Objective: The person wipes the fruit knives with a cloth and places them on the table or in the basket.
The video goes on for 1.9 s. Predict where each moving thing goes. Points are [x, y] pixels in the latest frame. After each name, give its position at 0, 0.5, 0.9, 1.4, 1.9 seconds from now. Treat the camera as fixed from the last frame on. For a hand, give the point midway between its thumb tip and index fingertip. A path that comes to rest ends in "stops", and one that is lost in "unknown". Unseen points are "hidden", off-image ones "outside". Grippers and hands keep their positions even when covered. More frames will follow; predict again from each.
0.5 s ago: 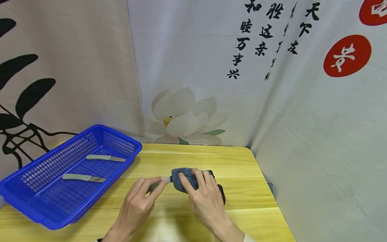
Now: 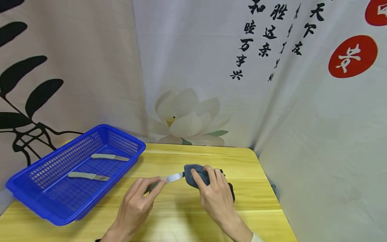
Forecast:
fruit knife with pale gray-green handle: [166, 180] [144, 178] [120, 167] [96, 155] [91, 186]
folded blue-gray cloth: [203, 177] [209, 180] [215, 182] [225, 186] [233, 187]
left hand: [156, 182] [139, 180] [113, 172] [89, 160] [95, 153]
right hand: [193, 176] [201, 180] [207, 182] [220, 186] [228, 185]

